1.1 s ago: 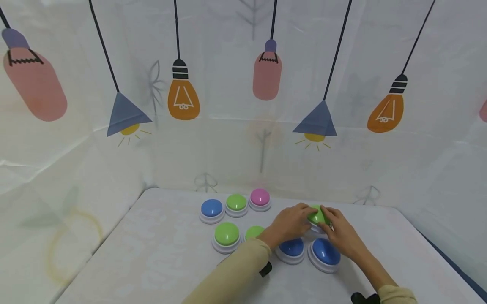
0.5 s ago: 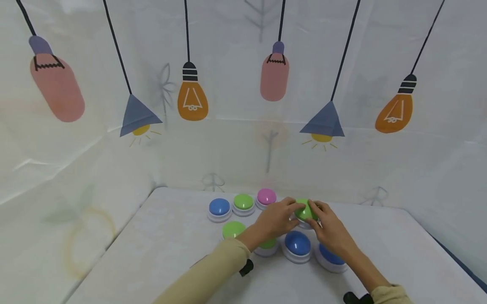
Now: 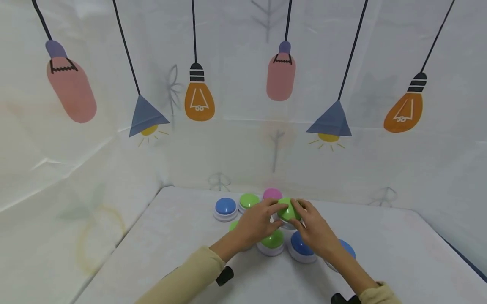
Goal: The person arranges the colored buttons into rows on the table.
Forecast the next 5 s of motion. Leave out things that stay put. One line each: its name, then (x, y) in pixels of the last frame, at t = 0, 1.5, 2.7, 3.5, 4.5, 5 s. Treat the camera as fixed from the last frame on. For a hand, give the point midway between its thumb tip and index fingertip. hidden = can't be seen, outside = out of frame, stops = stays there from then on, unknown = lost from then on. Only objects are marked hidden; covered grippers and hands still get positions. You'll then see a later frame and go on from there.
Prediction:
green button with white base: (288, 212) (233, 262) (233, 266) stops
left hand: (287, 217) (229, 270) (229, 274) (225, 252) (222, 209) (220, 212)
right hand: (292, 213) (232, 262) (234, 271) (240, 237) (229, 201) (225, 207)

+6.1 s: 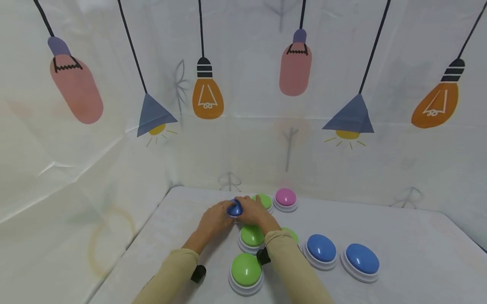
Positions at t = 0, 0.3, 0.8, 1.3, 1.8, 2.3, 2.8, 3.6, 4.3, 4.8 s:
blue button with white base: (234, 210) (235, 210) (235, 211) (233, 210) (233, 207) (243, 209) (264, 225) (287, 266) (290, 278) (289, 283)
left hand: (234, 214) (234, 213) (233, 212) (232, 213) (231, 210) (241, 215) (261, 235) (286, 278) (291, 290) (291, 294)
right hand: (235, 211) (235, 210) (235, 211) (234, 210) (233, 207) (242, 211) (262, 230) (284, 272) (287, 284) (288, 290)

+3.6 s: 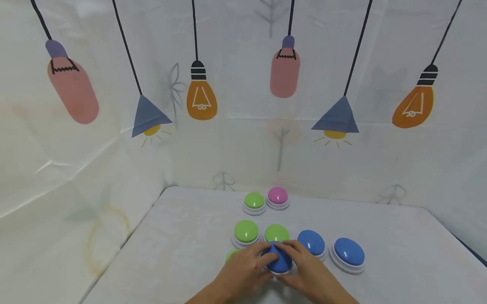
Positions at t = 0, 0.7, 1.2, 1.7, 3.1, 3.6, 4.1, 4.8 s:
blue button with white base: (279, 259) (281, 271) (280, 275) stops
left hand: (277, 270) (282, 281) (282, 285) (282, 285) (277, 270) (262, 231) (253, 211) (253, 204)
right hand: (275, 265) (278, 276) (279, 282) (280, 283) (279, 253) (275, 217) (263, 200) (254, 197)

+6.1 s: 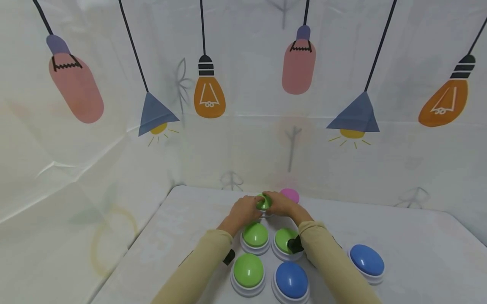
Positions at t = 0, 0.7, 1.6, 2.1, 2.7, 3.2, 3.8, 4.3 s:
green button with white base: (263, 205) (264, 205) (263, 205) (263, 202) (273, 204) (280, 210) (304, 229) (327, 259)
left hand: (264, 209) (263, 209) (260, 208) (262, 208) (269, 210) (278, 217) (302, 238) (326, 271)
right hand: (266, 206) (266, 207) (266, 206) (266, 204) (274, 205) (282, 211) (305, 231) (327, 263)

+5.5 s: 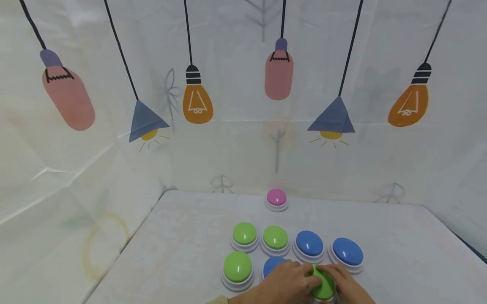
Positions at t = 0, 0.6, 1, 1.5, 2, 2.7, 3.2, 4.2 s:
left hand: (319, 298) (320, 299) (320, 298) (316, 295) (308, 275) (287, 230) (277, 206) (279, 201)
right hand: (318, 289) (318, 290) (318, 291) (317, 290) (314, 272) (300, 223) (290, 200) (279, 199)

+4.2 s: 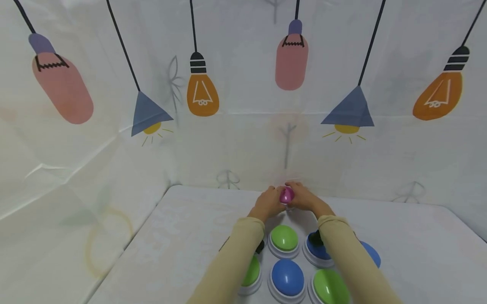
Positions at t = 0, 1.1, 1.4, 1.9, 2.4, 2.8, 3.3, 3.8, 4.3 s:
pink button with white base: (286, 197) (287, 196) (288, 194) (288, 192) (292, 194) (300, 200) (317, 219) (346, 249) (379, 283)
left hand: (288, 200) (285, 199) (286, 197) (286, 196) (292, 199) (298, 207) (314, 227) (341, 258) (377, 293)
right hand: (289, 198) (288, 197) (289, 194) (290, 193) (295, 193) (303, 200) (320, 221) (345, 249) (380, 283)

